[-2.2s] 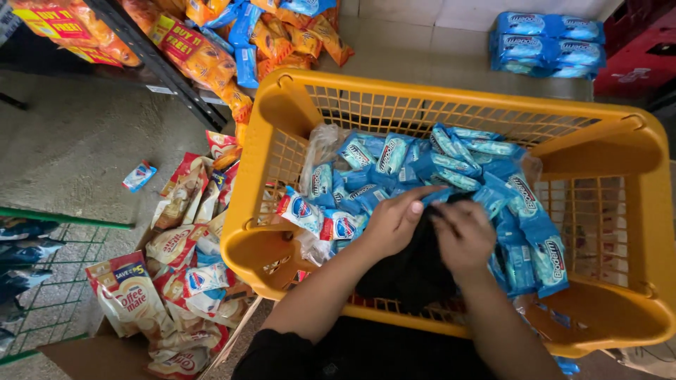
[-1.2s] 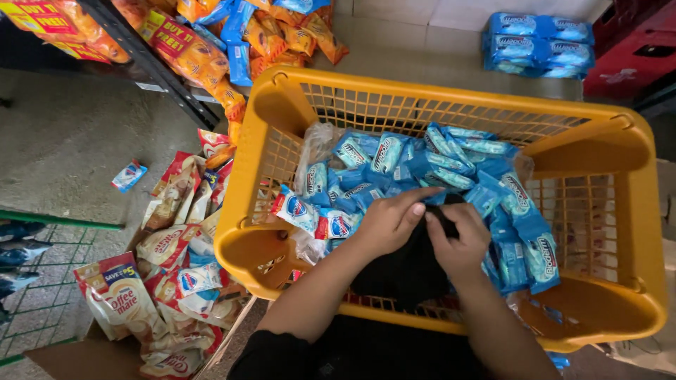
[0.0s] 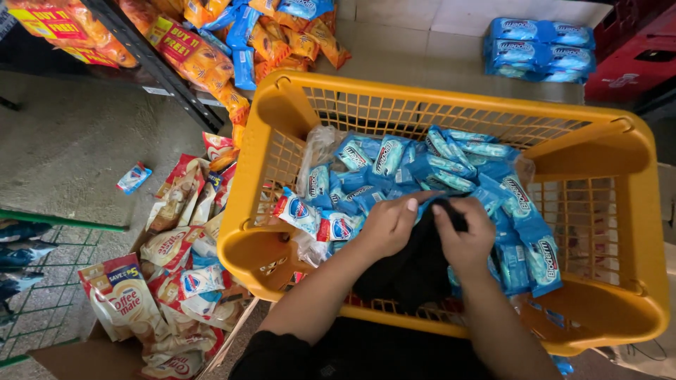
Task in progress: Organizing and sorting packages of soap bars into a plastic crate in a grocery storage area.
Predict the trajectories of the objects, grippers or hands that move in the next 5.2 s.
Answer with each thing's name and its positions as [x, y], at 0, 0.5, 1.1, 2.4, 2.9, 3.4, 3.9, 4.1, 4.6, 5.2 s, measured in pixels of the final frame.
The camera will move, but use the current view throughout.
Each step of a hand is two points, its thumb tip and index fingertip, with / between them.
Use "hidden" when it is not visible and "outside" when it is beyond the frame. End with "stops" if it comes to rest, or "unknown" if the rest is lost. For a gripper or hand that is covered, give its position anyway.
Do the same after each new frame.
blue Bioderm soap packet: [431, 201] [428, 199] [429, 198] [422, 206] [396, 184] [389, 184] [411, 181] [386, 181] [370, 170] [409, 176]
black cloth: [410, 260] [409, 262] [405, 260] [407, 260] [404, 255] [403, 257] [402, 256] [402, 252] [400, 252] [411, 241]
left hand: [416, 199]/[435, 192] [415, 198]/[433, 190] [413, 195]/[432, 188] [437, 212]/[429, 197] [405, 189]/[408, 185] [395, 182]/[397, 173] [406, 188]/[414, 172] [367, 165]/[397, 166] [328, 157]/[376, 146] [392, 186]/[418, 165]
right hand: [434, 209]/[445, 205] [435, 208]/[445, 205] [425, 213]/[437, 209] [442, 205]/[450, 198] [419, 210]/[423, 200] [400, 218]/[411, 198] [404, 219]/[415, 202] [389, 224]/[397, 207] [421, 208]/[428, 199] [409, 218]/[421, 190]

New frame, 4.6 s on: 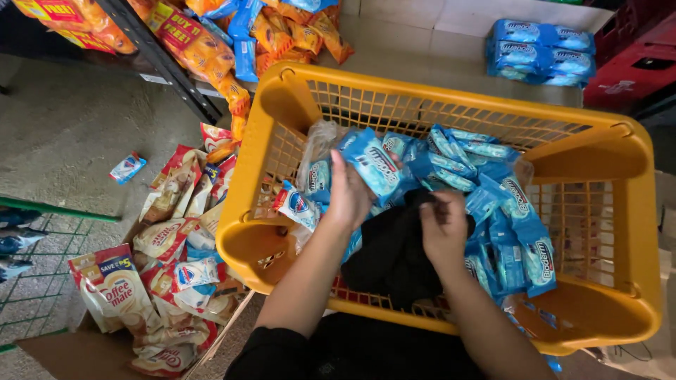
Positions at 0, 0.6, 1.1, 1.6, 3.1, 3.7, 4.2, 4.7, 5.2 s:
blue Bioderm soap packet: [373, 166] [413, 173] [413, 181] [413, 178] [411, 186] [410, 185] [407, 182] [376, 164] [402, 167]
black cloth: [399, 249] [412, 238] stops
left hand: [331, 152]/[380, 142] [396, 183]/[422, 162] [399, 183]/[424, 172] [387, 179]/[429, 170] [400, 181]/[431, 171] [394, 192]/[425, 170] [383, 177]/[416, 159] [340, 154]/[386, 149] [381, 172]/[422, 178]
right hand: [422, 206]/[430, 197] [411, 215]/[423, 188] [409, 222]/[421, 184] [398, 233]/[408, 195] [401, 231]/[419, 187] [395, 234]/[421, 187] [390, 230]/[421, 183] [375, 240]/[390, 195] [381, 233]/[400, 186]

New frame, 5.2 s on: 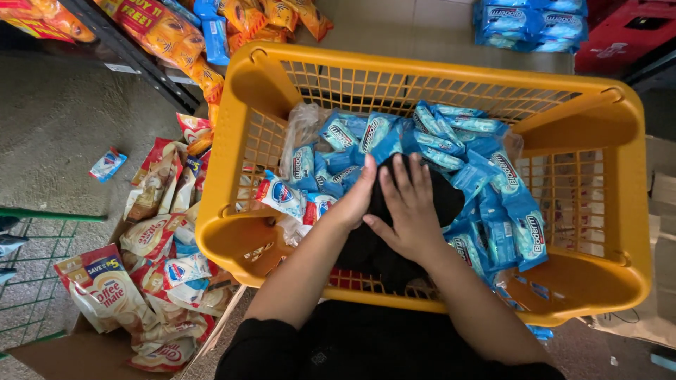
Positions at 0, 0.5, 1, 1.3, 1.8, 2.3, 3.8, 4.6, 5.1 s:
blue Bioderm soap packet: [386, 148] [355, 143] [358, 144] [359, 146] [360, 150] [389, 158] [388, 159] [395, 163] [377, 153]
black cloth: [397, 222] [393, 224] [393, 225] [394, 223] [392, 226] [387, 232] [393, 227] stops
left hand: [364, 155]/[407, 159] [327, 137]/[367, 128] [348, 142]/[374, 133] [346, 142]/[366, 129] [349, 151]/[361, 125] [375, 166]/[382, 136] [361, 177]/[400, 160] [394, 200]/[414, 162] [324, 162]/[381, 126]
right hand: [366, 218]/[383, 169] [362, 223]/[368, 183] [362, 225]/[372, 180] [367, 217]/[381, 172] [375, 213]/[393, 165] [422, 187]/[424, 167] [384, 204]/[387, 171] [403, 193]/[428, 152] [391, 197]/[415, 154]

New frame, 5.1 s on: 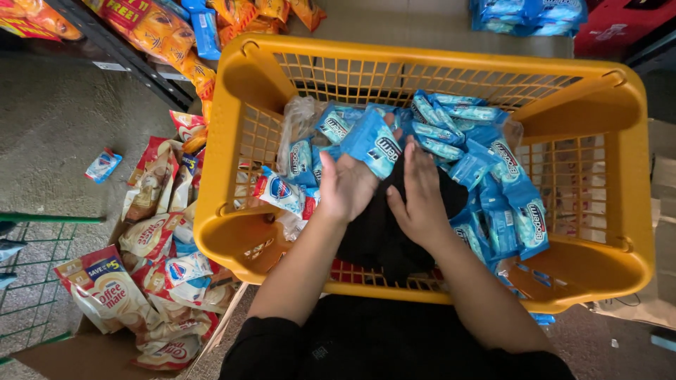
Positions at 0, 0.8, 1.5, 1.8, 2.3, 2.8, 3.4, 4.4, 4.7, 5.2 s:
blue Bioderm soap packet: [374, 145] [382, 144] [369, 144] [369, 149] [379, 157] [386, 151] [381, 147] [374, 144] [376, 145] [380, 146]
black cloth: [397, 218] [399, 218] [396, 221] [394, 223] [388, 230] [387, 222] [396, 217] stops
left hand: [319, 155]/[377, 116] [340, 158]/[391, 122] [309, 142]/[371, 111] [303, 137]/[371, 111] [333, 137]/[392, 131] [375, 183]/[394, 186] [367, 180]/[400, 168] [340, 161]/[398, 140] [344, 161]/[401, 142] [365, 168]/[389, 154]
right hand: [390, 189]/[413, 145] [392, 184]/[418, 141] [385, 191]/[407, 144] [390, 190]/[400, 153] [399, 187]/[404, 162] [402, 177]/[434, 147] [391, 191]/[399, 162] [369, 209]/[387, 161] [367, 217]/[382, 166] [372, 212]/[397, 156]

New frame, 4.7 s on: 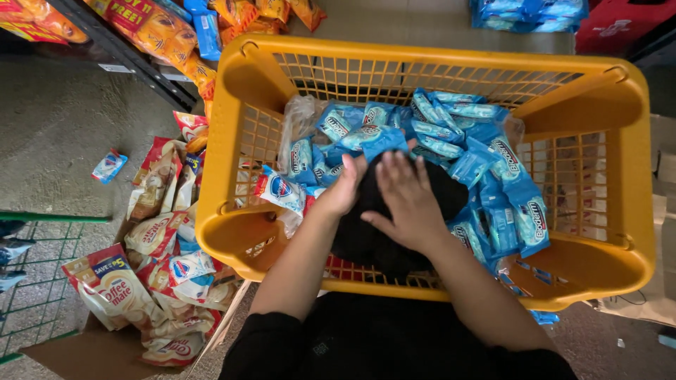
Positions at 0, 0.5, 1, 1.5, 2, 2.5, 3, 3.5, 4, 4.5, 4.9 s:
left hand: [341, 159]/[400, 140] [364, 166]/[388, 152] [377, 175]/[397, 164] [390, 188]/[406, 170] [378, 186]/[391, 176] [333, 159]/[396, 134] [307, 141]/[382, 121] [391, 177]/[401, 186] [351, 137]/[397, 127] [335, 130]/[384, 120] [313, 128]/[380, 119]
right hand: [366, 215]/[381, 164] [371, 210]/[395, 153] [371, 209]/[401, 152] [376, 206]/[397, 154] [378, 205]/[393, 155] [370, 204]/[396, 153] [372, 194]/[406, 145] [390, 193]/[425, 146] [381, 196]/[398, 154] [371, 206]/[394, 155] [372, 206]/[394, 156]

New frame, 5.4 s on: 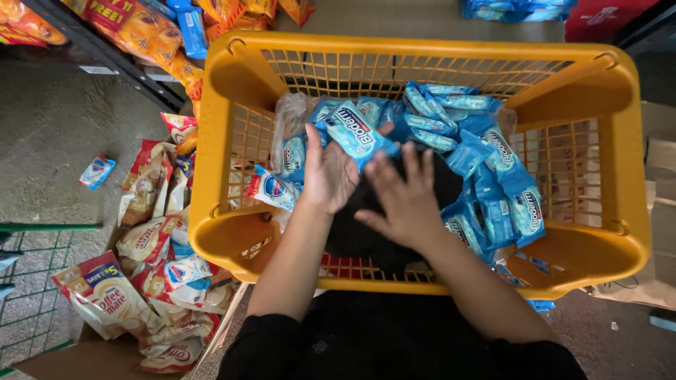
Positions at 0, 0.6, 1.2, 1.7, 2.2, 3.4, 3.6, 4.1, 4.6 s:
blue Bioderm soap packet: [355, 133] [355, 134] [356, 142] [379, 151] [370, 144] [362, 143] [355, 141] [341, 138] [333, 139]
left hand: [300, 125]/[369, 115] [321, 127]/[359, 112] [347, 167]/[366, 109] [388, 156]/[409, 147] [374, 156]/[395, 144] [368, 143]/[400, 129] [355, 138]/[388, 122] [323, 131]/[355, 104] [305, 130]/[336, 96]
right hand: [357, 215]/[369, 163] [365, 208]/[356, 181] [389, 200]/[387, 169] [419, 167]/[426, 147] [374, 195]/[391, 149] [364, 214]/[377, 164] [355, 223]/[361, 175] [354, 223]/[348, 188] [357, 215]/[359, 179]

